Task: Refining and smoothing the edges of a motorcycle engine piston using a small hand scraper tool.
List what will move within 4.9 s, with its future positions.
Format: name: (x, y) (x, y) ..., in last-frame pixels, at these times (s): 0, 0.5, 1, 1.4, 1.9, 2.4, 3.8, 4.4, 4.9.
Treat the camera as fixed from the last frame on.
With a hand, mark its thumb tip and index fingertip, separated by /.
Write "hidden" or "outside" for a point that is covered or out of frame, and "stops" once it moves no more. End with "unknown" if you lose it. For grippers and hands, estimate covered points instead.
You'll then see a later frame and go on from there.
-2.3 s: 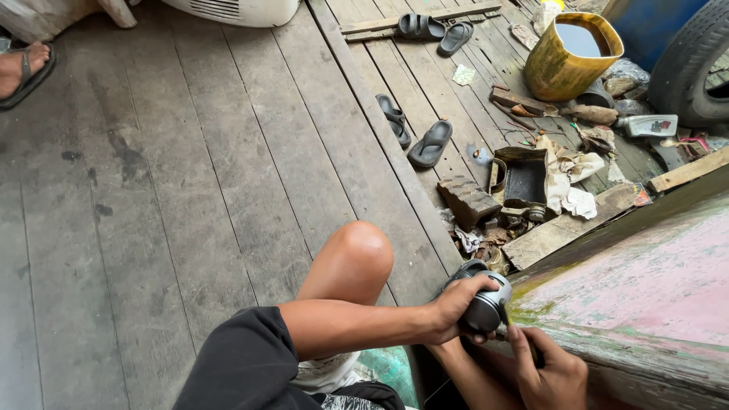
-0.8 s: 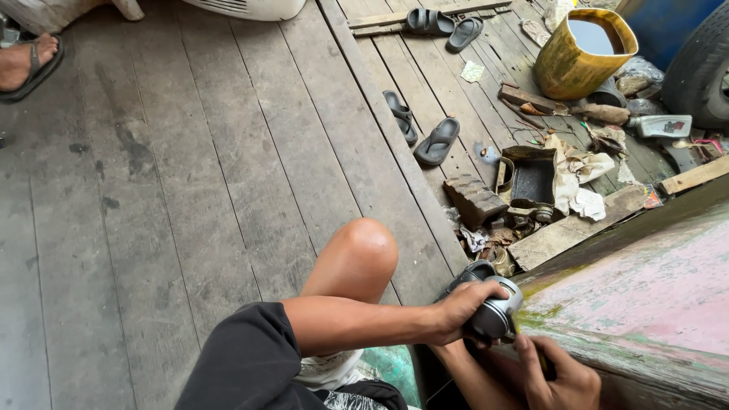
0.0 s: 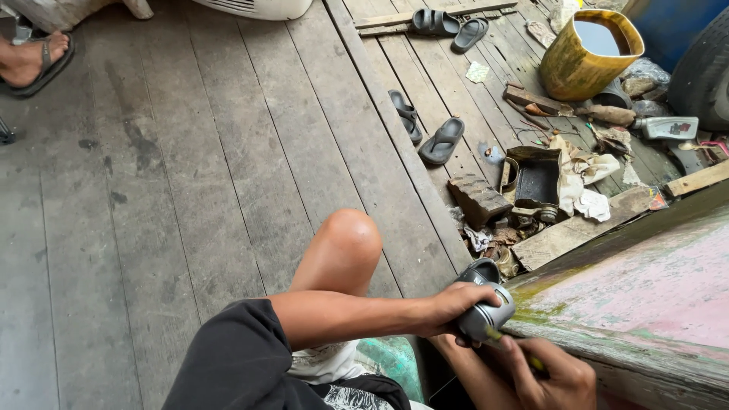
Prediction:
silver metal piston: (486, 313) (473, 319) (466, 323) (466, 323) (465, 324) (464, 320) (466, 330) (465, 329) (461, 326)
small yellow-green hand scraper: (515, 350) (501, 350) (501, 347) (482, 360) (485, 360) (492, 351) (498, 363) (493, 364) (502, 352)
left hand: (495, 300)/(499, 310) (485, 309)/(481, 321) (479, 321)/(479, 320) (478, 321)/(472, 320) (479, 320)/(471, 319) (476, 316)/(471, 316) (476, 324)/(470, 328) (475, 324)/(470, 325) (474, 323)/(467, 331)
right hand: (507, 345)/(509, 345) (495, 347)/(500, 349) (494, 349)/(501, 353) (486, 360)/(491, 363) (488, 355)/(498, 363) (491, 355)/(500, 358) (492, 362)/(500, 370) (488, 359)/(495, 373) (494, 351)/(503, 362)

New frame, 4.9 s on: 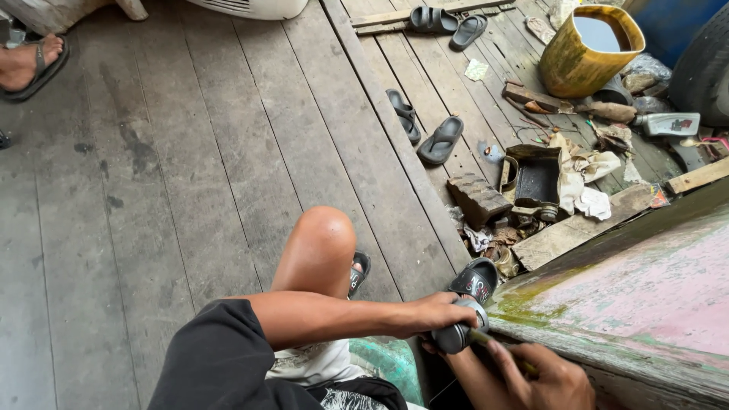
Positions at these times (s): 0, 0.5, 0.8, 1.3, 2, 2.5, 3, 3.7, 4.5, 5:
silver metal piston: (460, 326) (463, 325) (463, 326) (462, 331) (460, 330) (458, 327) (456, 332) (458, 349) (458, 346) (461, 325)
small yellow-green hand scraper: (502, 352) (491, 360) (487, 360) (493, 361) (475, 363) (485, 356) (485, 358) (466, 376) (496, 361) (487, 357)
left hand: (473, 323)/(467, 331) (474, 323)/(470, 328) (474, 322)/(468, 323) (473, 325)/(468, 330) (473, 322)/(470, 325) (471, 322)/(469, 326) (474, 323)/(461, 341) (472, 333)/(469, 341) (474, 326)/(468, 340) (475, 307)/(472, 324)
right hand: (494, 351)/(504, 362) (485, 357)/(494, 365) (482, 361)/(491, 365) (486, 360)/(495, 367) (469, 363)/(478, 372) (480, 357)/(488, 363) (478, 362)/(486, 365) (465, 373)/(470, 378) (488, 361)/(499, 373) (483, 363)/(491, 366)

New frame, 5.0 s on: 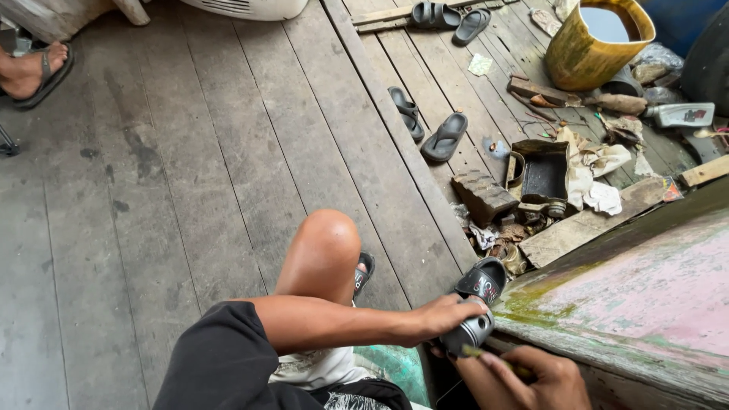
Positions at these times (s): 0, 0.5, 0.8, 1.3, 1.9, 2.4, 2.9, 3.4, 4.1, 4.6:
small yellow-green hand scraper: (496, 361) (491, 365) (490, 370) (509, 355) (515, 350) (488, 370) (500, 367) (502, 364) (489, 371) (503, 368)
left hand: (483, 310)/(480, 327) (488, 308)/(487, 314) (491, 325)/(492, 325) (489, 326)/(489, 320) (487, 322)/(488, 322) (486, 324)/(489, 325) (487, 329)/(487, 329) (486, 325)/(488, 322) (488, 335)/(493, 325) (488, 334)/(492, 326)
right hand: (491, 367)/(500, 370) (492, 365)/(500, 374) (491, 370)/(497, 371) (499, 359)/(506, 367) (503, 356)/(511, 369) (480, 366)/(492, 378) (496, 365)/(504, 372) (494, 365)/(502, 374) (487, 367)/(498, 379) (495, 369)/(503, 373)

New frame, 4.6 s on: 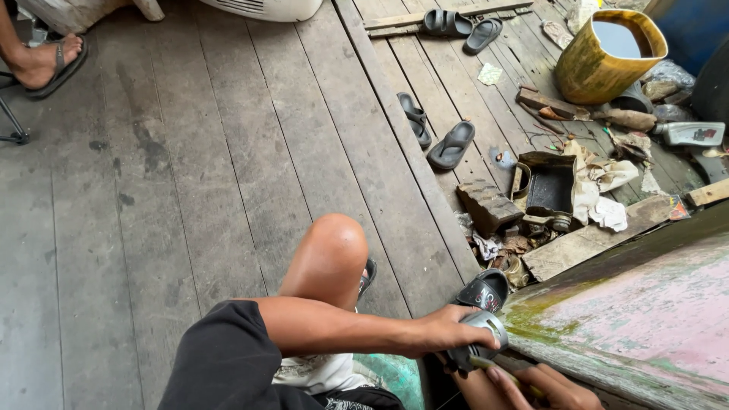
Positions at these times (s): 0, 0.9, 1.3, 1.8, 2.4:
silver metal piston: (478, 341) (475, 365) stops
small yellow-green hand scraper: (505, 377) (481, 388) (463, 391) (480, 384) (479, 387)
left hand: (492, 343)/(495, 334) (486, 375)/(486, 361) (487, 374)/(482, 362) (490, 367)/(480, 356) (490, 368)/(481, 351)
right hand: (497, 378)/(505, 382) (478, 385)/(497, 403) (470, 390)/(490, 402) (485, 384)/(500, 399) (482, 390)/(494, 395)

